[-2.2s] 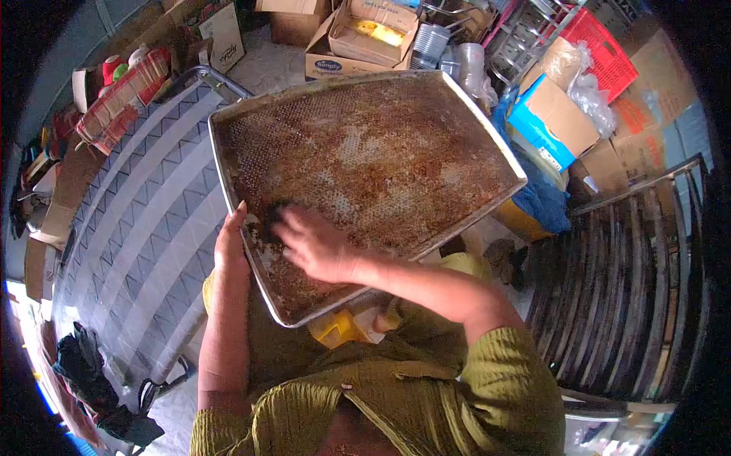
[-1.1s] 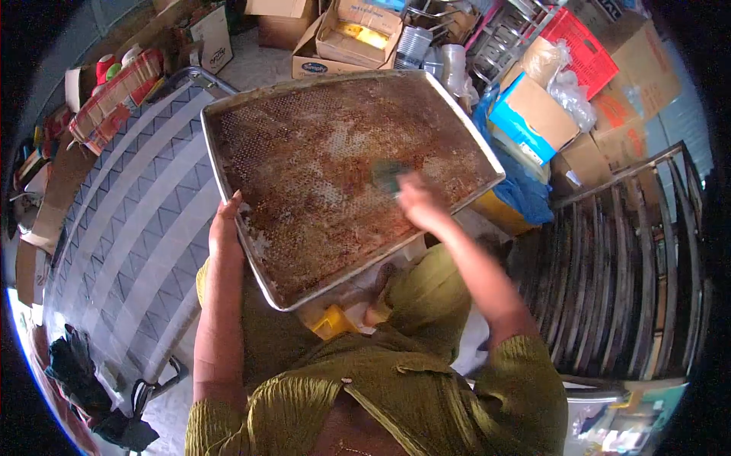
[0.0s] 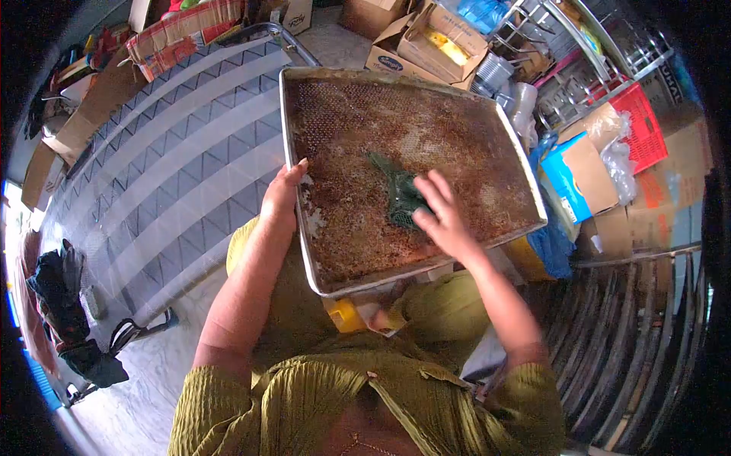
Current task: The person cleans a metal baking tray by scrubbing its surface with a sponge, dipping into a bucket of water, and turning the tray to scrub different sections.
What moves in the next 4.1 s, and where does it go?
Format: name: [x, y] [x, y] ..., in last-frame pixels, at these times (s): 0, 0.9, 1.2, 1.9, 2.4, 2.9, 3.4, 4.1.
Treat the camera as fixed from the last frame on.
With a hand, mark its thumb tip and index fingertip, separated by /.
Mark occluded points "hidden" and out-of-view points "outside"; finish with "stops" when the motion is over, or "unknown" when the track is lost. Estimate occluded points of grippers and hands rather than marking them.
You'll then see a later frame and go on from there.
dark green scouring sponge: [403, 198] [307, 200] [311, 207] [342, 228] [461, 151] [381, 109] [470, 165] [446, 188]
left hand: [302, 159]/[308, 164] [299, 157]/[309, 156] [300, 159]/[308, 157] [308, 176]/[310, 162] [305, 163]/[308, 158] [307, 182]/[306, 157] [309, 171]/[312, 158] [306, 173]/[304, 164]
right hand: [416, 213]/[422, 179] [320, 245]/[311, 210] [331, 229]/[317, 216] [372, 249]/[353, 234] [446, 152]/[448, 151] [395, 115]/[391, 117] [455, 175]/[459, 171] [446, 186]/[443, 172]

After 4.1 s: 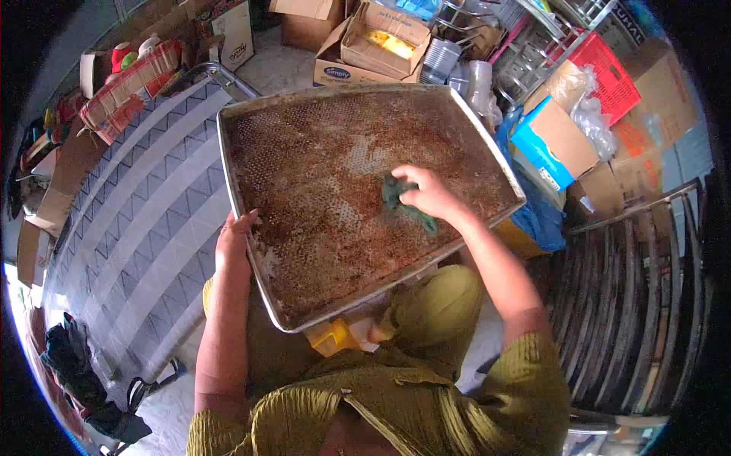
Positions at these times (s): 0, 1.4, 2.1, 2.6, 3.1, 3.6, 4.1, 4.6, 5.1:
dark green scouring sponge: [402, 196] [283, 256] [425, 237] [447, 221] [301, 267] [451, 172] [265, 239] [437, 141] [284, 130]
right hand: [401, 194]/[395, 180] [289, 281]/[291, 261] [432, 243]/[433, 233] [460, 223]/[454, 213] [320, 286]/[314, 274] [447, 177]/[449, 168] [300, 244]/[286, 235] [424, 149]/[428, 139] [300, 139]/[291, 128]

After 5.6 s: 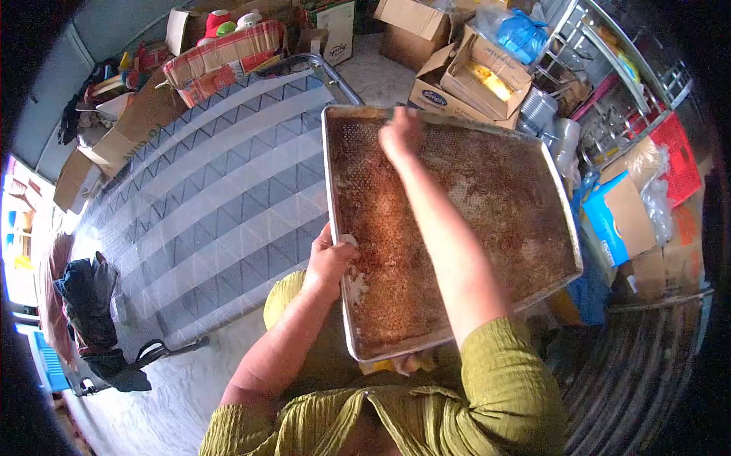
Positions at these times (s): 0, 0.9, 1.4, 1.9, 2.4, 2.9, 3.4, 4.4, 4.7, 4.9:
stained perforated metal baking tray: [441, 221] [443, 227] [443, 220] [448, 225] [443, 223] [456, 231] [452, 230] [447, 240] stops
dark green scouring sponge: [400, 112] [355, 257] [347, 178] [341, 119] [498, 153] [342, 155] [529, 186] [490, 225] [359, 286] [499, 245]
left hand: [353, 250]/[353, 224] [343, 221]/[351, 219] [352, 245]/[355, 219] [355, 255]/[358, 229] [349, 244]/[353, 226] [351, 233]/[352, 223] [348, 235]/[351, 221] [351, 226]/[350, 221] [348, 227]/[349, 223] [348, 237]/[349, 225]
right hand: [395, 126]/[397, 115] [377, 282]/[362, 277] [345, 118]/[337, 107] [346, 131]/[344, 116] [495, 156]/[498, 148] [364, 169]/[354, 158] [515, 188]/[521, 180] [479, 241]/[483, 226] [386, 306]/[377, 289] [502, 262]/[500, 247]

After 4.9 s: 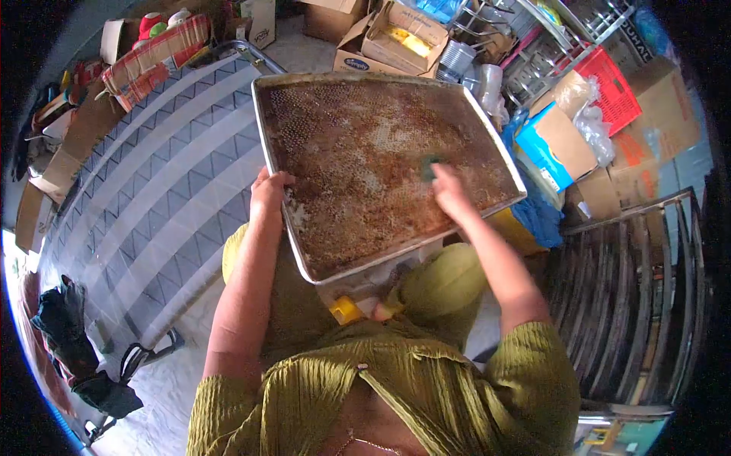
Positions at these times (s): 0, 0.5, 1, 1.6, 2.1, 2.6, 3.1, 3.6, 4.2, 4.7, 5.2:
stained perforated metal baking tray: [375, 166] [374, 165] [367, 162] [347, 147] [358, 152] [365, 153] [370, 154] [365, 145] [376, 158] [381, 163] [386, 167]
dark green scouring sponge: [431, 169] [389, 222] [390, 174] [276, 138] [277, 131] [289, 159] [273, 120] [468, 135] [309, 115] [420, 150] [462, 174]
left hand: [287, 176]/[286, 167] [286, 176]/[287, 167] [282, 165]/[286, 163] [278, 157]/[277, 147] [277, 157]/[280, 153] [279, 161]/[282, 155] [278, 162]/[279, 155] [285, 177]/[275, 148] [284, 180]/[272, 152] [284, 178]/[277, 151] [286, 178]/[279, 151]
right hand: [437, 183]/[432, 170] [390, 231]/[398, 227] [391, 178]/[386, 164] [291, 146]/[279, 138] [288, 146]/[282, 138] [309, 168]/[294, 160] [286, 135]/[278, 121] [456, 134]/[460, 128] [327, 125]/[317, 118] [421, 162]/[418, 156] [464, 183]/[466, 176]

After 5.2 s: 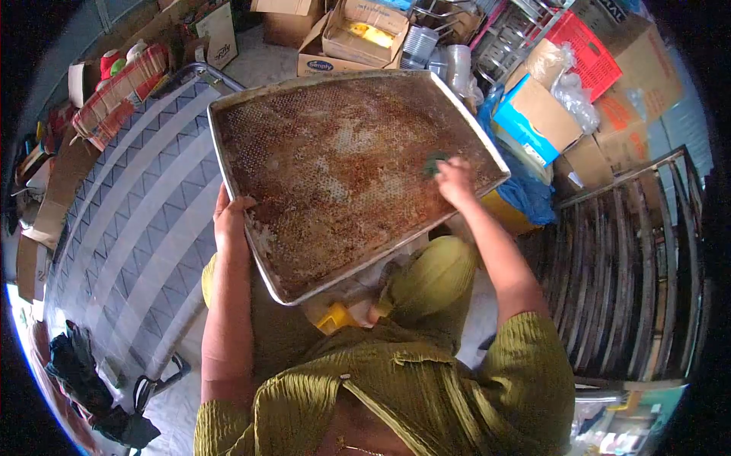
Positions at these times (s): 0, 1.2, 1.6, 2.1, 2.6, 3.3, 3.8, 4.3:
stained perforated metal baking tray: [347, 173] [332, 171] [329, 162] [320, 153] [325, 160] [338, 165] stops
dark green scouring sponge: [435, 165] [396, 130] [242, 178] [352, 82] [250, 211] [416, 147] [349, 161] hidden
left hand: [247, 202]/[238, 175] [247, 197]/[234, 175] [242, 194]/[234, 175] [246, 202]/[231, 175] [233, 187]/[229, 174] [243, 198]/[233, 172] stops
right hand: [438, 174]/[439, 167] [394, 141]/[400, 129] [269, 176]/[255, 168] [342, 93]/[343, 91] [277, 231]/[261, 224] [411, 165]/[406, 150] [375, 172]/[368, 170] [410, 212]/[423, 219]

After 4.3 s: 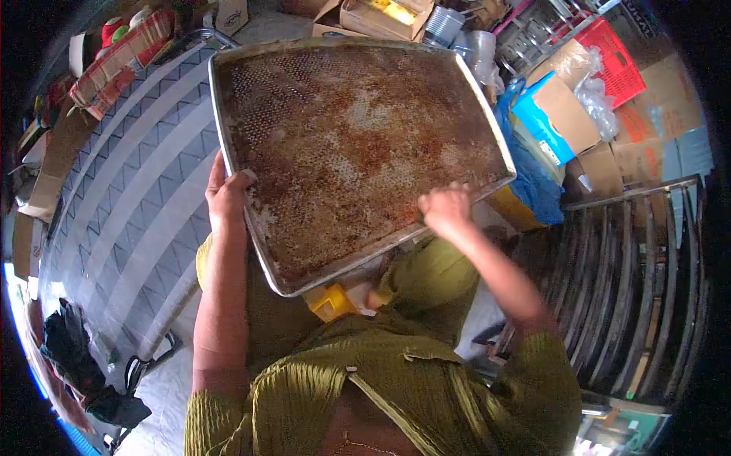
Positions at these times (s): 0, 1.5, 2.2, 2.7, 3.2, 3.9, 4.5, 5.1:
stained perforated metal baking tray: [352, 150] [342, 141] [334, 133] [340, 137] [366, 146] [439, 130] [441, 211] [580, 117]
dark green scouring sponge: hidden [399, 103] [262, 173] [294, 90] [431, 181] [510, 221] [500, 258] hidden
left hand: [244, 178]/[233, 145] [243, 175]/[233, 147] [242, 168]/[231, 142] [244, 174]/[230, 145] [245, 178]/[239, 149] [317, 50]/[321, 51] [280, 278]/[290, 272] [363, 155]/[365, 161]
right hand: [424, 202]/[436, 210] [404, 109]/[400, 101] [293, 171]/[272, 164] [303, 116]/[287, 106] [455, 193]/[446, 181] [554, 205]/[518, 192] [514, 232]/[509, 230] [662, 157]/[655, 141]

